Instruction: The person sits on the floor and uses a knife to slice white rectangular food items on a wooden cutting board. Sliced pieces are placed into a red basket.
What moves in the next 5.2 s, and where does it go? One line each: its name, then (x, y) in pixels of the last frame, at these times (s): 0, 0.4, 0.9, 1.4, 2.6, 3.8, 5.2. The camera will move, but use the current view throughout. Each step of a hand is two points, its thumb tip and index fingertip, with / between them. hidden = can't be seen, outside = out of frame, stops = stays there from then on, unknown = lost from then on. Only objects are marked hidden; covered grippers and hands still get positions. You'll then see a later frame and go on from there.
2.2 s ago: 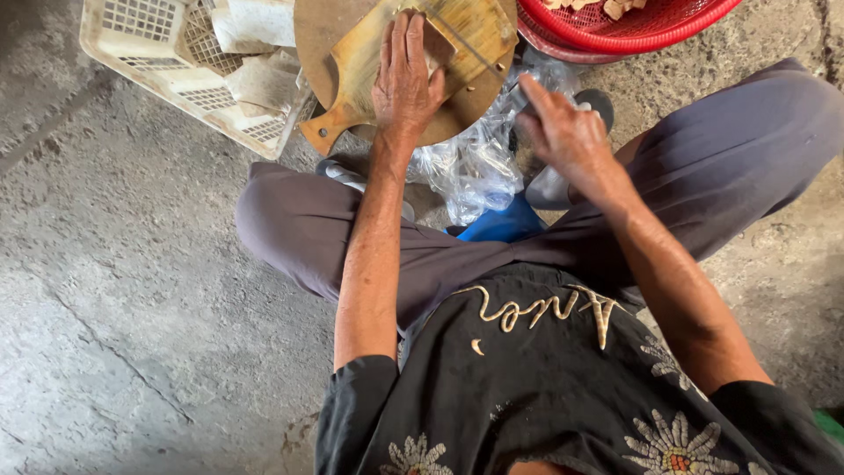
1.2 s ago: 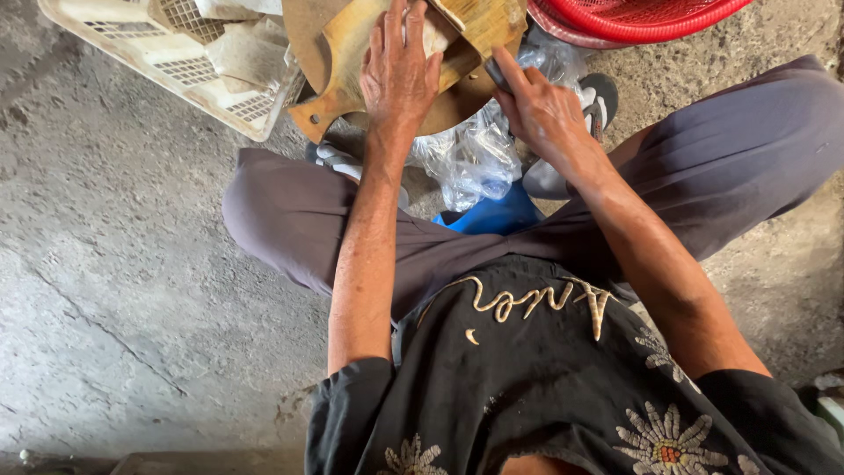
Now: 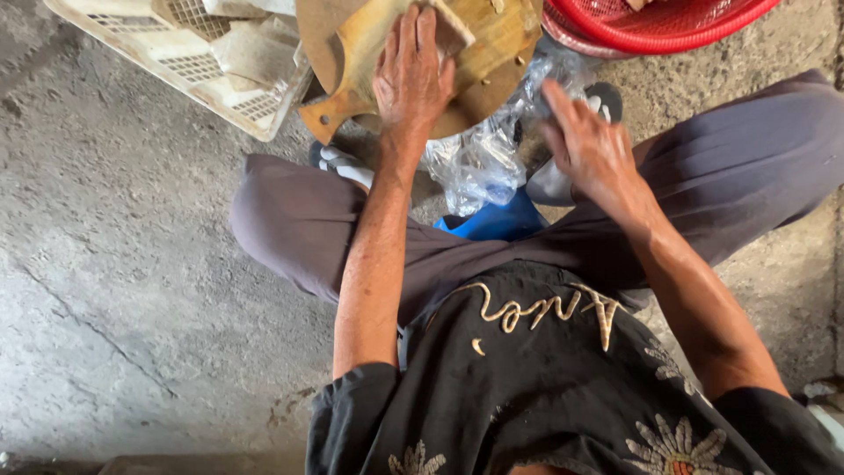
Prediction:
kitchen knife with dark handle: (512, 69) (479, 49) (506, 78) (572, 21) (451, 45) (490, 86) (492, 72)
white rectangular tempeh block: (442, 33) (437, 36) (437, 36) (437, 33) (453, 89) (444, 84) (445, 68)
left hand: (448, 60)/(427, 10) (449, 60)/(427, 11) (448, 62)/(422, 14) (452, 61)/(429, 11) (471, 104)/(438, 61) (462, 104)/(435, 55) (461, 93)/(443, 49)
right hand: (543, 130)/(549, 82) (507, 97)/(509, 51) (542, 142)/(543, 92) (586, 76)/(586, 53) (501, 117)/(503, 71) (528, 148)/(536, 109) (530, 138)/(540, 95)

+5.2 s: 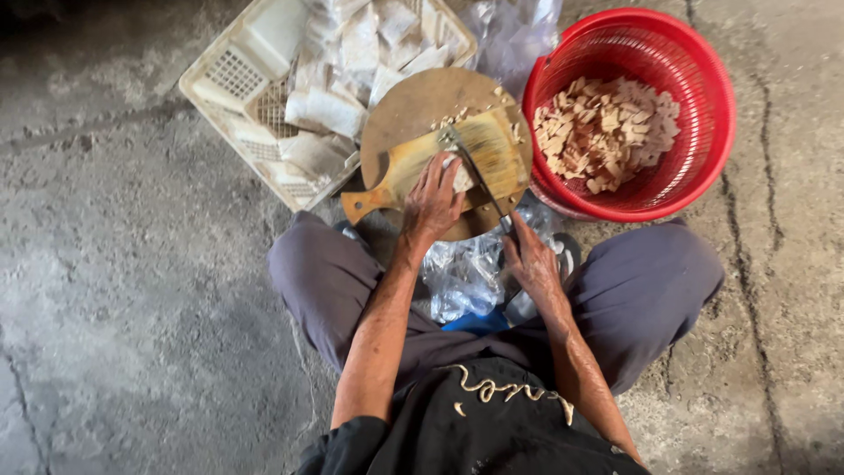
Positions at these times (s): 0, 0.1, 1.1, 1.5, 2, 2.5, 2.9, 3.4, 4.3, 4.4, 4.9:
kitchen knife with dark handle: (485, 187) (485, 188) (483, 183) (482, 187) (495, 204) (481, 187) (499, 205) (479, 185) (486, 193) (485, 195) (566, 197)
right hand: (505, 240)/(516, 212) (504, 240)/(516, 213) (505, 244)/(516, 216) (501, 249)/(513, 221) (514, 260)/(523, 229) (504, 241)/(510, 211) (519, 254)/(526, 221) (501, 237)/(507, 206) (505, 238)/(512, 205) (505, 244)/(512, 212) (565, 228)/(579, 203)

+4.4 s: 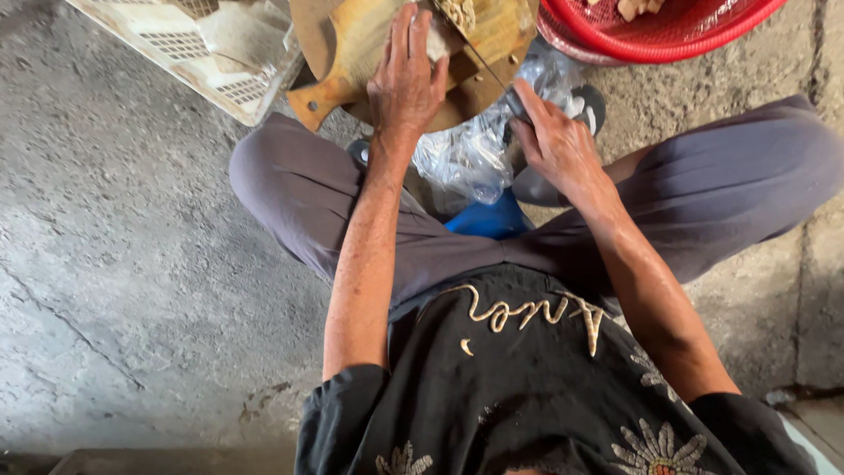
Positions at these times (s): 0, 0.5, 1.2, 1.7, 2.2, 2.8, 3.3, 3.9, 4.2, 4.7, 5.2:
kitchen knife with dark handle: (481, 61) (598, 41) (476, 62) (493, 84) (497, 60) (472, 69) (469, 68) (490, 74) (498, 94) (479, 77) (494, 93)
right hand: (515, 126)/(520, 80) (596, 90)/(618, 48) (509, 125)/(513, 81) (523, 146)/(525, 99) (528, 132)/(537, 84) (505, 126)/(509, 79) (507, 131)/(509, 86) (534, 129)/(545, 92) (529, 153)/(535, 108) (513, 137)/(517, 91) (533, 158)/(539, 114)

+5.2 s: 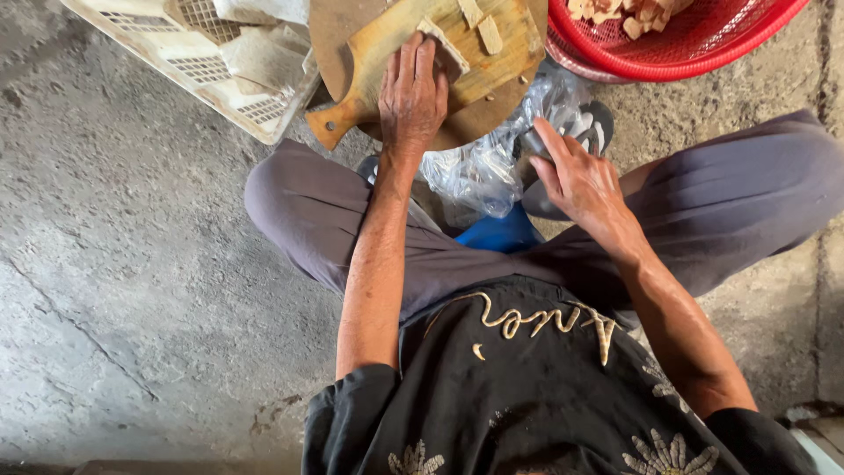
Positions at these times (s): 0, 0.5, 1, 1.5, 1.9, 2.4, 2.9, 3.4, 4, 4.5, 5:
kitchen knife with dark handle: (498, 104) (489, 92) (479, 88) (494, 86) (510, 79) (487, 91) (490, 93) (486, 92) (472, 79) (491, 103) (480, 89)
right hand: (537, 166)/(542, 123) (523, 148)/(525, 102) (512, 148)/(512, 104) (529, 148)/(535, 105) (537, 136)/(544, 94) (516, 146)/(520, 105) (532, 160)/(534, 119) (524, 153)/(525, 110) (503, 130)/(505, 89) (533, 168)/(538, 127) (504, 137)/(507, 94)

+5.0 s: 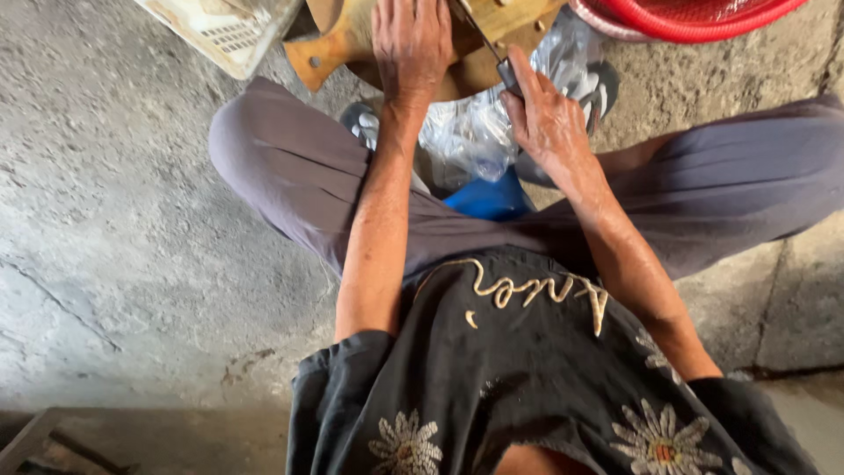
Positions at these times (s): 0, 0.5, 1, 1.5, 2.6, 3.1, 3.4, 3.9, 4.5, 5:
kitchen knife with dark handle: (487, 41) (490, 40) (508, 66) (502, 51) (512, 52) (478, 48) (490, 35) (483, 40) (484, 44) (500, 53)
white rectangular tempeh block: (440, 7) (438, 0) outside outside outside outside outside outside outside outside
left hand: outside outside outside outside (434, 5)/outside (413, 6)/outside outside stops
right hand: (507, 99)/(516, 50) (508, 99)/(520, 49) (543, 137)/(553, 92) (539, 123)/(549, 76) (540, 123)/(553, 77) (505, 118)/(515, 72) (524, 120)/(538, 75) (512, 115)/(525, 70) (516, 119)/(529, 73) (532, 128)/(542, 84)

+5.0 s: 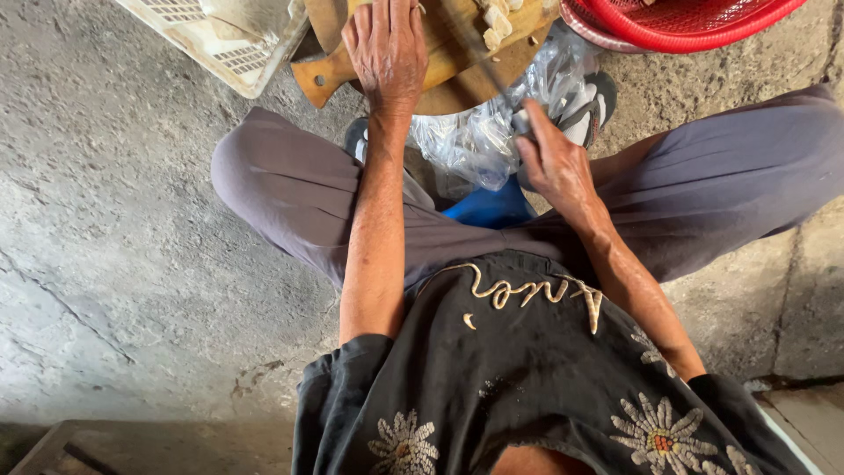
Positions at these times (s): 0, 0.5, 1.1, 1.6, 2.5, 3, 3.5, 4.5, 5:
kitchen knife with dark handle: (488, 71) (476, 58) (497, 64) (480, 34) (476, 27) (468, 36) (492, 49) (488, 42) (614, 55)
wooden cutting board with handle: (430, 25) (433, 30) (443, 29) (449, 1) stops
white rectangular tempeh block: hidden hidden hidden hidden hidden hidden (230, 19) outside outside
left hand: (414, 9)/outside (360, 26)/(339, 1) (383, 31)/(359, 1) (390, 28)/outside (321, 11)/outside (228, 41)/(163, 39) (229, 24)/(171, 27) (329, 4)/outside (398, 20)/outside
right hand: (522, 142)/(530, 99) (512, 124)/(521, 80) (525, 126)/(540, 78) (513, 114)/(526, 70) (505, 110)/(519, 66) (505, 123)/(514, 74) (512, 120)/(528, 72) (514, 105)/(535, 57) (617, 107)/(633, 75)

